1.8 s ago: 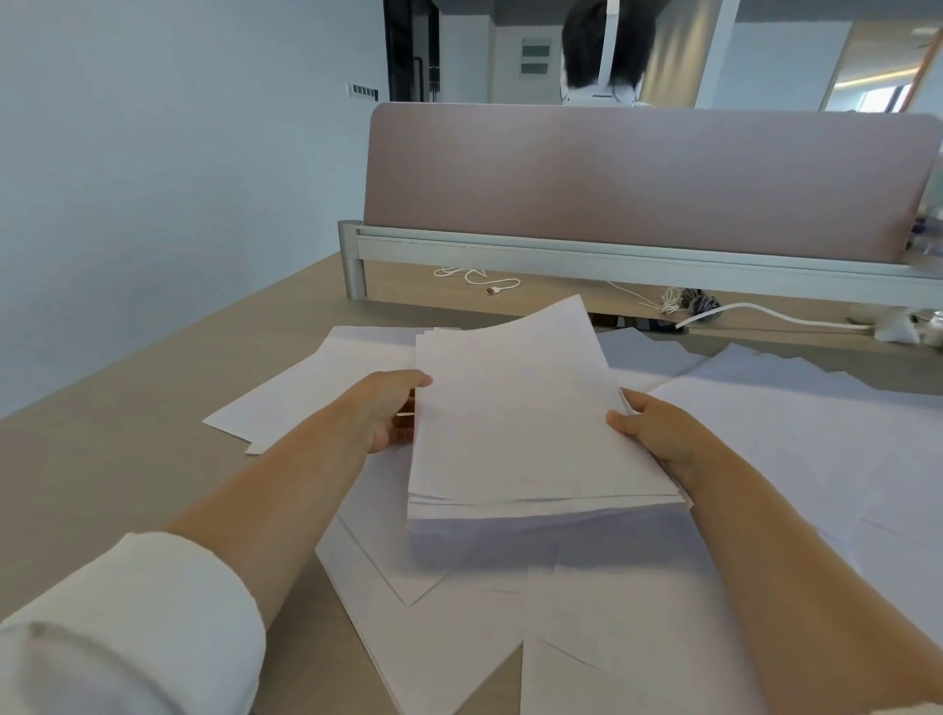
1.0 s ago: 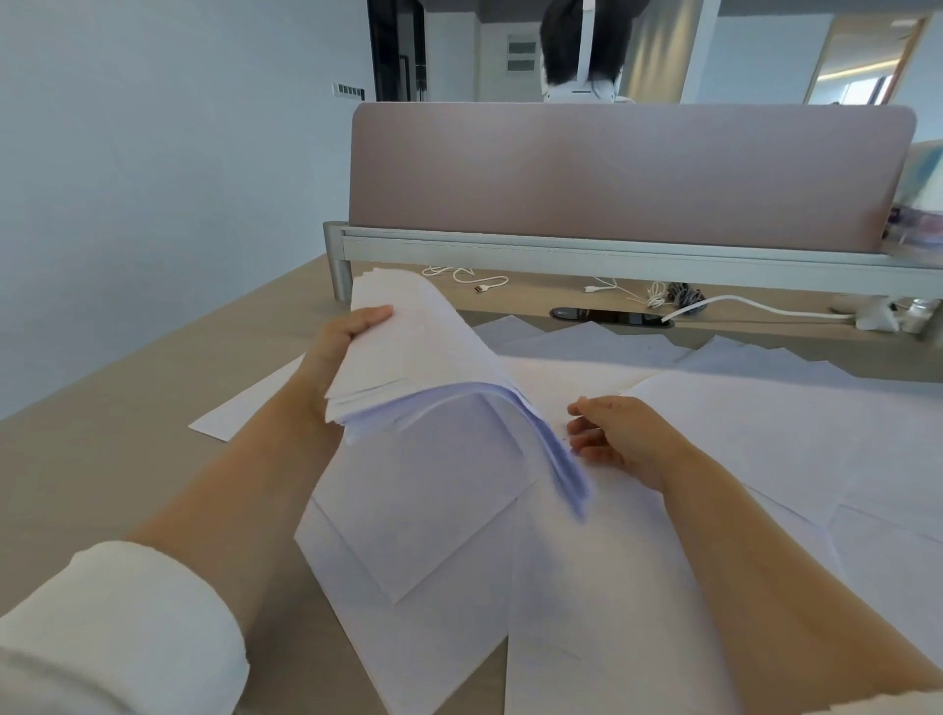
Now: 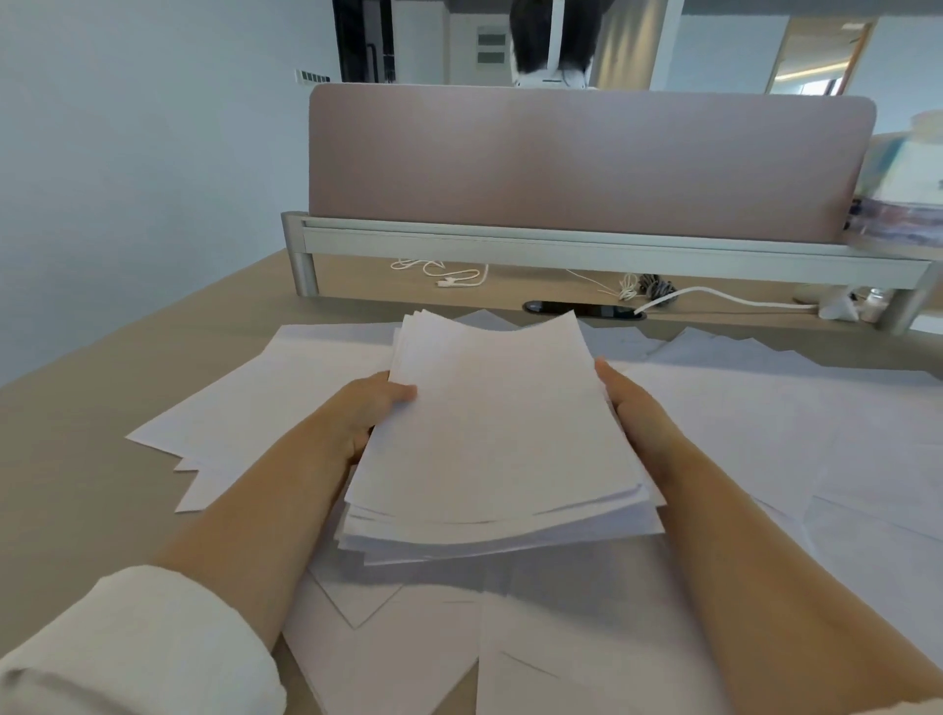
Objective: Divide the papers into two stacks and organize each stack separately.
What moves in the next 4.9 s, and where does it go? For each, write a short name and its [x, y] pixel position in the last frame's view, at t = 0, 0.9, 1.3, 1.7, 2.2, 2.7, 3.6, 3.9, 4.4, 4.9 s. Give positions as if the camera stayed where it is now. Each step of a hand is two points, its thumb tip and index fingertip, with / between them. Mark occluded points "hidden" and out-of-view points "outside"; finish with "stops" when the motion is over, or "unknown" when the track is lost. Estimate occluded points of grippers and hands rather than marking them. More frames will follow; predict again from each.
stack of white paper sheets: [498, 435] [755, 387] [732, 401] [729, 404] [745, 408] [746, 418] [748, 396] [741, 389] [741, 393] [743, 382]
left hand: [413, 391]/[413, 387] [630, 341]/[628, 350] [638, 394]/[610, 363] [634, 398]/[602, 360] [665, 405]/[668, 376] [726, 482]/[728, 433] [734, 473]/[749, 433] [727, 425]/[785, 396] [746, 461]/[770, 414] [721, 403]/[775, 389]
right hand: [588, 364]/[553, 385] [810, 416]/[814, 410] [807, 419]/[807, 423] [819, 410]/[853, 417] [841, 403]/[835, 414] [859, 406]/[874, 415] [865, 410]/[870, 415] [864, 409]/[874, 419] [868, 411]/[874, 418] [871, 386]/[843, 407]

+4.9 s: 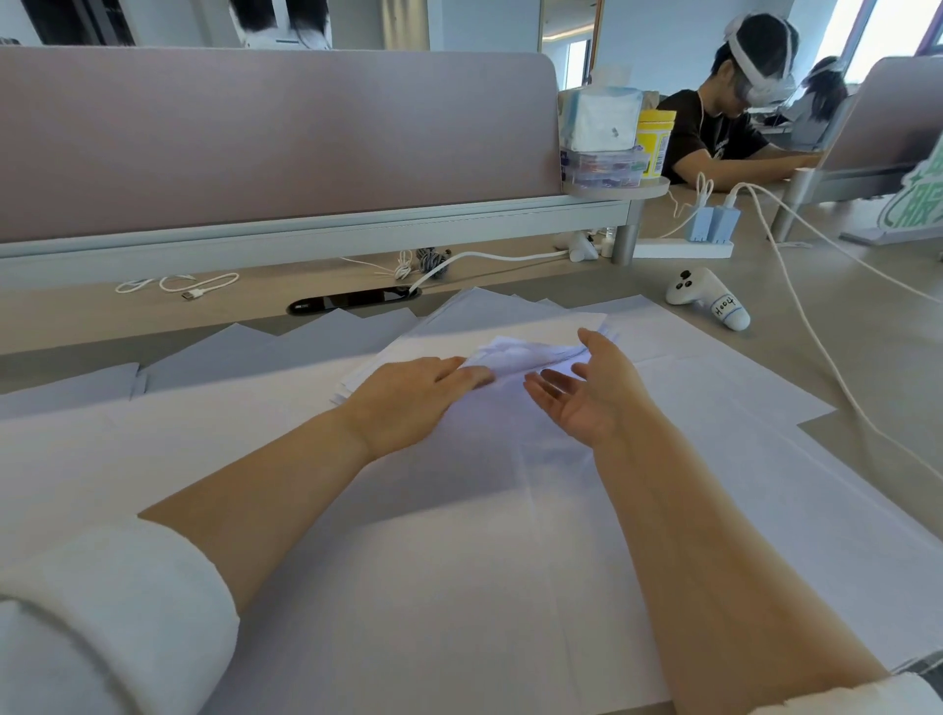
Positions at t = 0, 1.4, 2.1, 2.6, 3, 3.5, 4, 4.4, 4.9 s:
stack of white paper sheets: [471, 354] [414, 399] [384, 548] [385, 576] [385, 567] [394, 547] [285, 466] [360, 584] [347, 544]
left hand: [454, 381]/[498, 354] [280, 324]/[315, 340] [253, 477]/[251, 442] [275, 508]/[272, 503] [264, 533]/[260, 476] [277, 521]/[285, 498] [126, 476]/[163, 449] [233, 598]/[195, 511] [200, 556]/[183, 455]
right hand: [567, 332]/[558, 353] [511, 359]/[494, 350] [574, 380]/[486, 446] [475, 507]/[489, 503] [480, 504]/[496, 501] [490, 478]/[472, 492] [406, 403]/[370, 423] [444, 528]/[474, 501] [457, 508]/[448, 473]

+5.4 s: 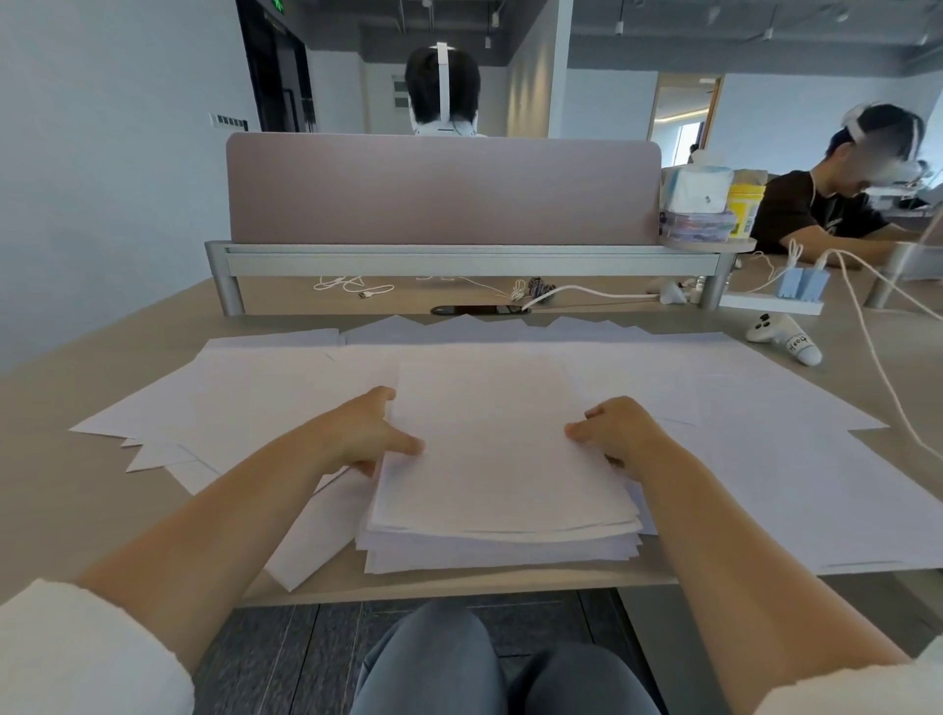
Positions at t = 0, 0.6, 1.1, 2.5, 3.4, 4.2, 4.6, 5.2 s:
stack of white paper sheets: [497, 450] [485, 457] [486, 421] [326, 355] [374, 357] [341, 397] [330, 408] [337, 405]
left hand: [426, 441]/[398, 396] [436, 459]/[398, 421] [387, 422]/[348, 418] [190, 367]/[207, 367] [253, 426]/[223, 416] [218, 423]/[211, 408] [200, 379]/[227, 390] [272, 404]/[269, 406]
right hand: [565, 429]/[579, 434] [556, 424]/[567, 426] [554, 384]/[543, 393] [389, 355]/[395, 361] [415, 373]/[419, 364] [390, 415]/[405, 397] [370, 435]/[379, 423] [385, 427]/[387, 417]

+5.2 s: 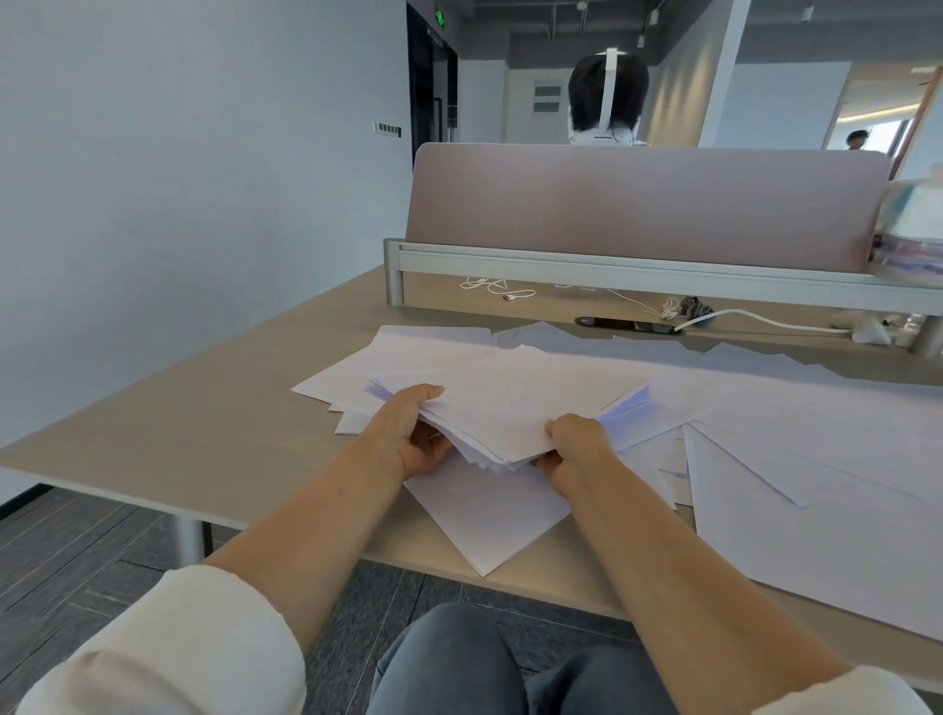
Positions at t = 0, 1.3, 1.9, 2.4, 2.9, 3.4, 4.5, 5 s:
stack of white paper sheets: [508, 405] [558, 303] [586, 385] [593, 391] [591, 385] [588, 386] [591, 388] [567, 384]
left hand: [456, 395]/[453, 397] [511, 282]/[518, 261] [548, 396]/[555, 385] [513, 355]/[473, 331] [535, 387]/[505, 360] [534, 389]/[506, 361] [534, 389]/[510, 362] [486, 340]/[481, 361]
right hand: [549, 433]/[547, 423] [718, 273]/[661, 296] [629, 396]/[629, 390] [654, 389]/[662, 387] [648, 368]/[652, 373] [658, 360]/[662, 364] [640, 392]/[648, 391] [624, 377]/[633, 383]

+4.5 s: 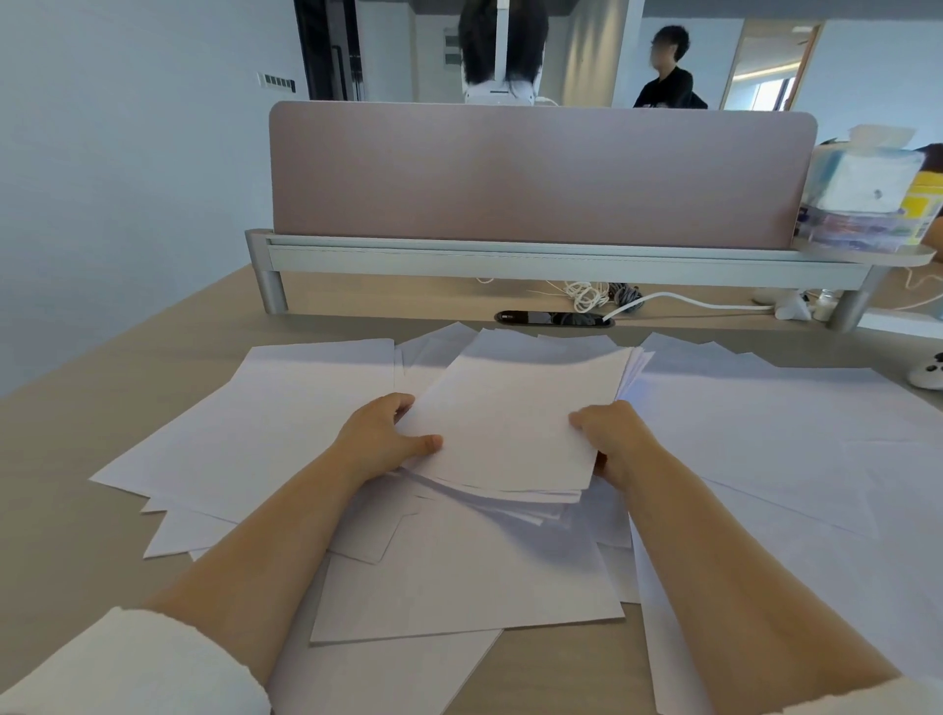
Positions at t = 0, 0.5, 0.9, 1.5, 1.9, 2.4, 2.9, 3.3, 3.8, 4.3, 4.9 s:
stack of white paper sheets: [513, 420] [485, 416] [484, 424] [487, 422] [474, 419] [358, 335] [304, 420] [303, 436] [302, 440] [282, 434] [261, 424]
left hand: [442, 432]/[413, 393] [375, 374]/[375, 397] [397, 372]/[382, 391] [423, 370]/[414, 390] [424, 382]/[427, 357] [289, 371]/[292, 345] [243, 437]/[236, 433] [132, 434]/[110, 448] [159, 428]/[140, 440] [300, 545]/[319, 448] [265, 460]/[300, 400]
right hand: [570, 422]/[579, 414] [551, 404]/[561, 406] [554, 414]/[558, 408] [566, 422]/[584, 380] [542, 413]/[574, 379] [551, 312]/[472, 347] [415, 456]/[403, 440] [398, 460]/[406, 438] [388, 434]/[397, 431] [392, 459]/[449, 407] [432, 398]/[451, 388]

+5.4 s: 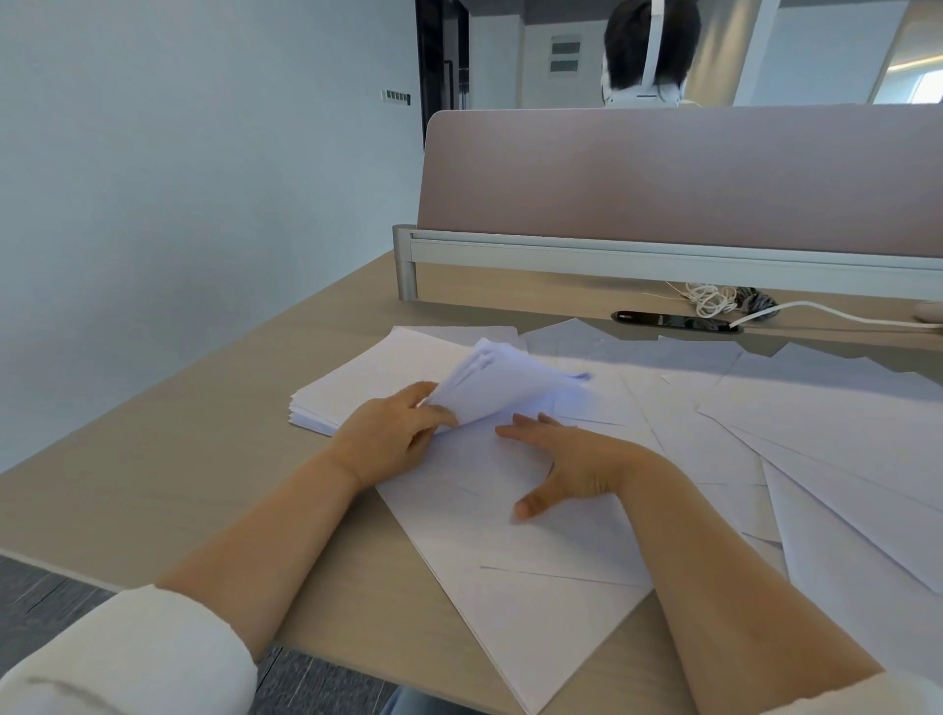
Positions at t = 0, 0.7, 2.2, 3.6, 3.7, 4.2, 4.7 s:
stack of white paper sheets: [427, 380] [426, 389] [435, 379] [377, 400] [401, 369] [447, 383] [446, 382]
left hand: [435, 426]/[460, 412] [462, 461]/[460, 423] [417, 385]/[419, 379] [309, 427]/[301, 390] [328, 386]/[323, 355] [381, 384]/[363, 398] [383, 385]/[354, 397]
right hand: [511, 511]/[497, 421] [522, 438]/[520, 412] [555, 374]/[533, 397] [460, 405]/[459, 392] [483, 394]/[478, 382] [511, 388]/[507, 381] [502, 385]/[504, 389]

